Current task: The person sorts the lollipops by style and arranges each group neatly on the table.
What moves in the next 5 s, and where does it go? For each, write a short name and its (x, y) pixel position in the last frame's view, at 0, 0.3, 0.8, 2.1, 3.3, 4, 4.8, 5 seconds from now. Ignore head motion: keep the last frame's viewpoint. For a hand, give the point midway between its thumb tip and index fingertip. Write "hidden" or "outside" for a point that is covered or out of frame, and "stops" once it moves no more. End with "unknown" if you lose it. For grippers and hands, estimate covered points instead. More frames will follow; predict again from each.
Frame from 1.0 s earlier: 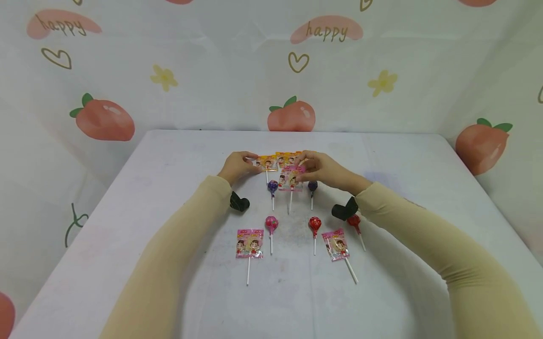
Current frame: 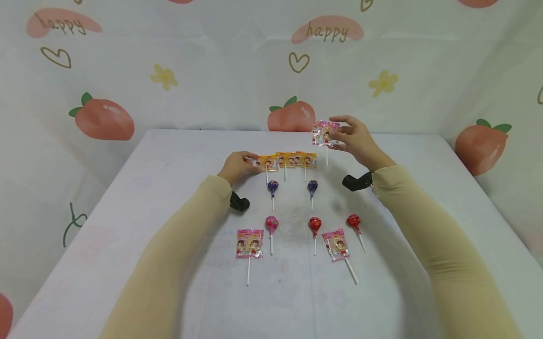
flat lollipop in pink packet: (326, 135) (331, 144) (331, 155) (328, 160) stops
right hand: (328, 126) (334, 135) (331, 148) (329, 155) (332, 150) (304, 140) (251, 221) (250, 229)

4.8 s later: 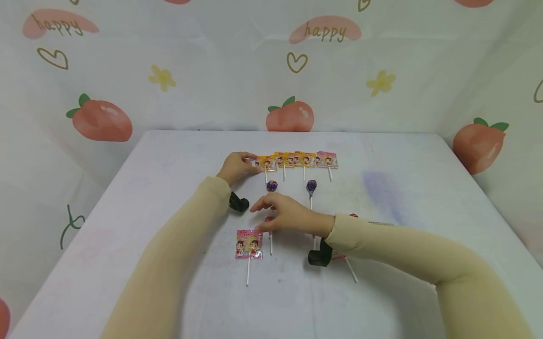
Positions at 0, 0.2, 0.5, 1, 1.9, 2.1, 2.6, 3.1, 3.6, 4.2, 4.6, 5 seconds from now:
flat lollipop in pink packet: (249, 245) (249, 245) (249, 245) (249, 244) (250, 240) (248, 240) (252, 223) (288, 156) (337, 127) (354, 141) (351, 156) (348, 159)
right hand: (250, 222) (249, 230) (248, 238) (246, 243) (250, 238) (251, 238) (251, 218) (290, 146) (340, 118) (357, 135) (354, 147) (351, 153)

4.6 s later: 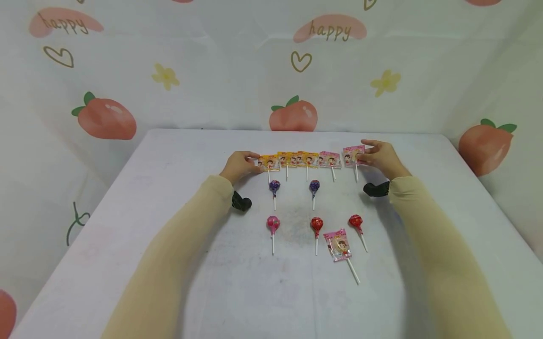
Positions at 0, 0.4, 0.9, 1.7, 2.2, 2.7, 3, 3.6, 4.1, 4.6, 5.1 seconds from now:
right hand: (358, 148) (355, 153) (353, 154) (355, 155) (355, 152) (351, 134) (347, 158) (335, 219) (332, 241) stops

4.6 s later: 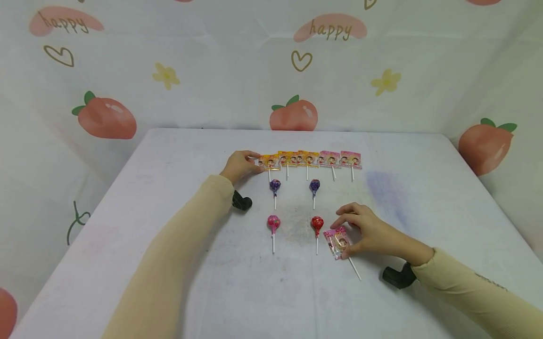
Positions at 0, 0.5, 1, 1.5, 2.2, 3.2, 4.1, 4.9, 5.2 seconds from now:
flat lollipop in pink packet: (339, 243) (339, 241) (340, 232) (339, 221) (365, 164) (378, 146) (372, 161) stops
right hand: (335, 245) (335, 242) (337, 232) (335, 219) (362, 157) (379, 138) (372, 152) (373, 157) (372, 157)

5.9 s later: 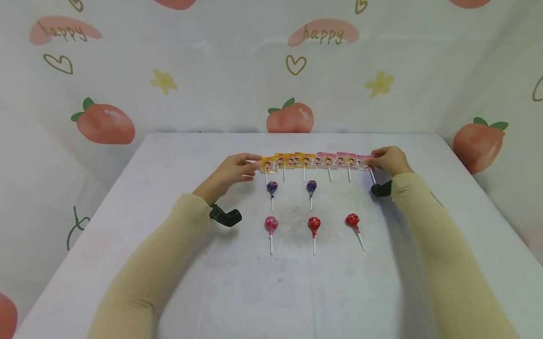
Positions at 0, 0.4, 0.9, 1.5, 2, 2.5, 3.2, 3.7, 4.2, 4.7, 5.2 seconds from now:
round pink lollipop: (271, 223) (271, 223) (271, 223) (271, 223) (272, 223) (265, 203) (243, 199) (259, 216) (276, 223) (279, 227) (287, 225)
left hand: (257, 162) (264, 179) (271, 197) (274, 217) (272, 225) (265, 206) (244, 201) (261, 218) (276, 226) (280, 228) (288, 226)

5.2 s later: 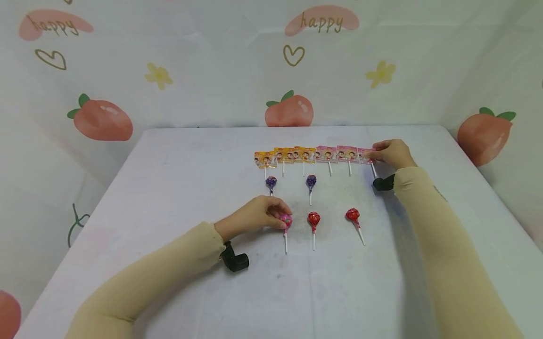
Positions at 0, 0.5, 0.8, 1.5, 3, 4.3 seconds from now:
round red lollipop: (314, 218) (314, 218) (314, 218) (314, 218) (312, 219) (300, 224)
right hand: (370, 150) (370, 151) (370, 150) (372, 128) (308, 218) (295, 227)

